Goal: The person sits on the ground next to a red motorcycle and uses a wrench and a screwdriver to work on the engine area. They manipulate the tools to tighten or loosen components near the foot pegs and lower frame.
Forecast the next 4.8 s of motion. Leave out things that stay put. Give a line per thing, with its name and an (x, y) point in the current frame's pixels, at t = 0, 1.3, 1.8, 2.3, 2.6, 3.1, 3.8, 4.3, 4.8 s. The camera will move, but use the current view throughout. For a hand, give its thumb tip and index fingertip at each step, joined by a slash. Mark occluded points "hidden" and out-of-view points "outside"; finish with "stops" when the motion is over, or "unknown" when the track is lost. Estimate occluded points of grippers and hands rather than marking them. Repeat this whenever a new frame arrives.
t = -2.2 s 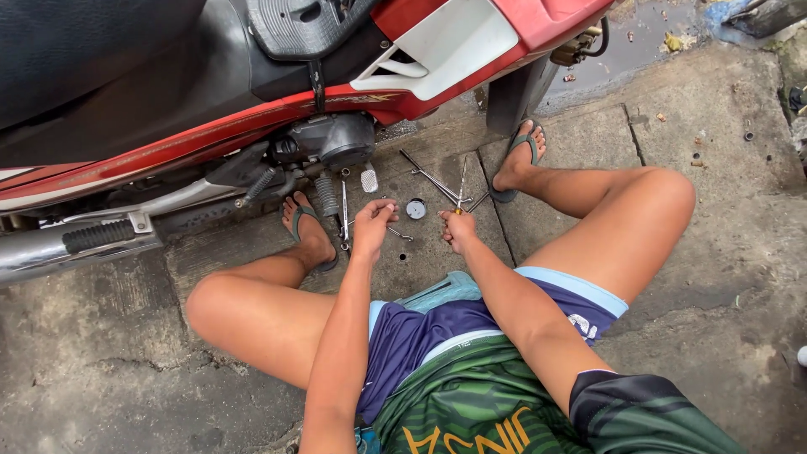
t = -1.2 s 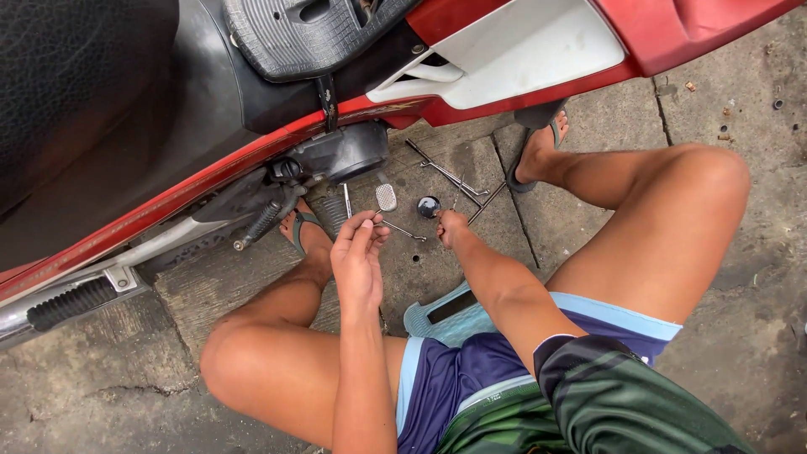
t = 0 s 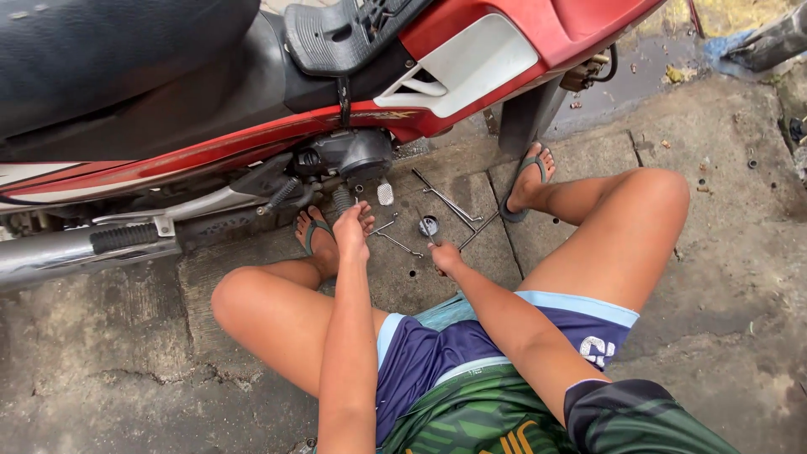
yellow-handled screwdriver: (432, 240) (462, 204) (456, 202) (447, 212) (446, 216) (435, 155) (426, 143) stops
left hand: (357, 207)/(365, 203) (354, 126)/(338, 107) (357, 134)/(341, 114) (342, 198)/(337, 186) (392, 227)/(392, 219) (408, 208)/(410, 203) (396, 193)/(406, 188) stops
right hand: (430, 243)/(435, 246) (465, 220)/(455, 224) (457, 221)/(451, 223) (455, 226)/(444, 222) (451, 228)/(441, 220) (444, 167)/(429, 158) (433, 152)/(419, 146) (421, 159)/(422, 146) (432, 141)/(414, 129)

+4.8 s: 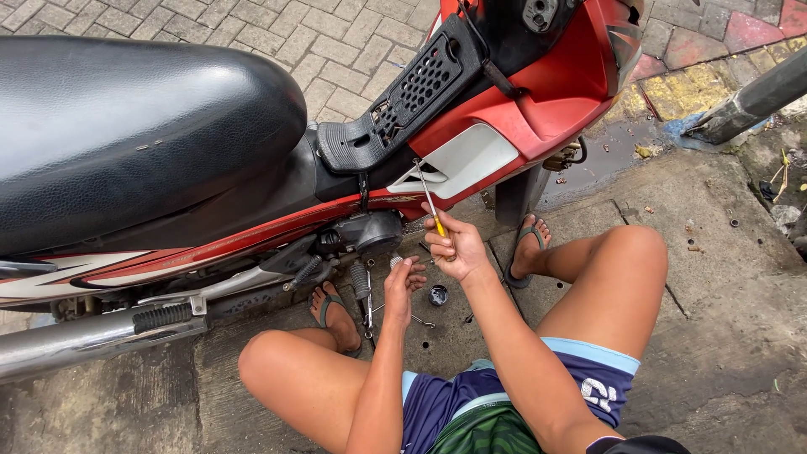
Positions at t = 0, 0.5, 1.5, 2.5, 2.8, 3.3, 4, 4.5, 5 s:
left hand: (407, 261)/(417, 256) (411, 262)/(420, 259) (454, 257)/(442, 252) (454, 252)/(440, 254) (454, 252)/(444, 254) (449, 254)/(437, 251) stops
right hand: (440, 215)/(424, 205) (436, 207)/(422, 202) (441, 230)/(419, 227) (443, 229)/(436, 231) (448, 224)/(432, 228) (440, 229)/(433, 232) (440, 230)/(423, 227) stops

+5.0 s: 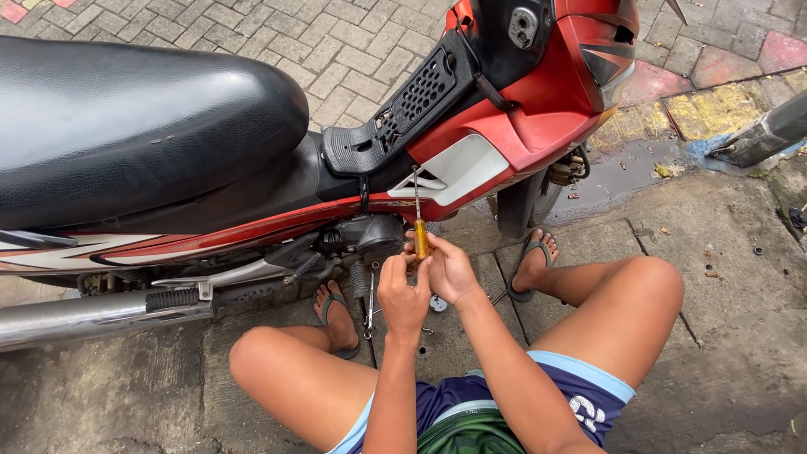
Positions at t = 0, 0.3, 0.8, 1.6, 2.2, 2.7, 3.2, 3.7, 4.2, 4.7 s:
left hand: (428, 257)/(416, 261) (432, 263)/(421, 257) (418, 245)/(406, 245) (410, 170)/(413, 178) stops
right hand: (427, 232)/(409, 232) (426, 234)/(417, 237) (424, 236)/(417, 238) (422, 242)/(408, 240) (419, 246)/(409, 247) (421, 249)/(409, 248) (427, 243)/(412, 245) (425, 243)/(415, 245) (417, 246)/(413, 248) (425, 242)/(414, 244)

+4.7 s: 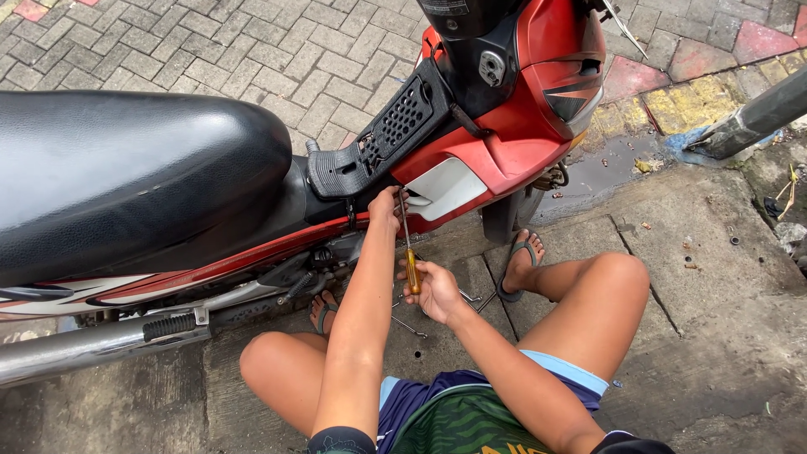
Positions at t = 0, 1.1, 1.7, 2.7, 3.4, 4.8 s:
yellow-handled screwdriver: (409, 245) (406, 248) (407, 250) (410, 252) (426, 274) (450, 311)
small metal screw: (400, 189) hidden hidden hidden hidden (432, 319)
left hand: (398, 188)/(403, 190) (394, 192)/(398, 197) (397, 191)/(402, 197) (402, 190)/(403, 197) (394, 223)/(395, 229) (433, 319)/(428, 321)
right hand: (414, 261)/(404, 263) (401, 269)/(405, 266) (401, 274)/(410, 266) (404, 275)/(410, 270) (433, 312)/(436, 299) (437, 315)/(446, 321)

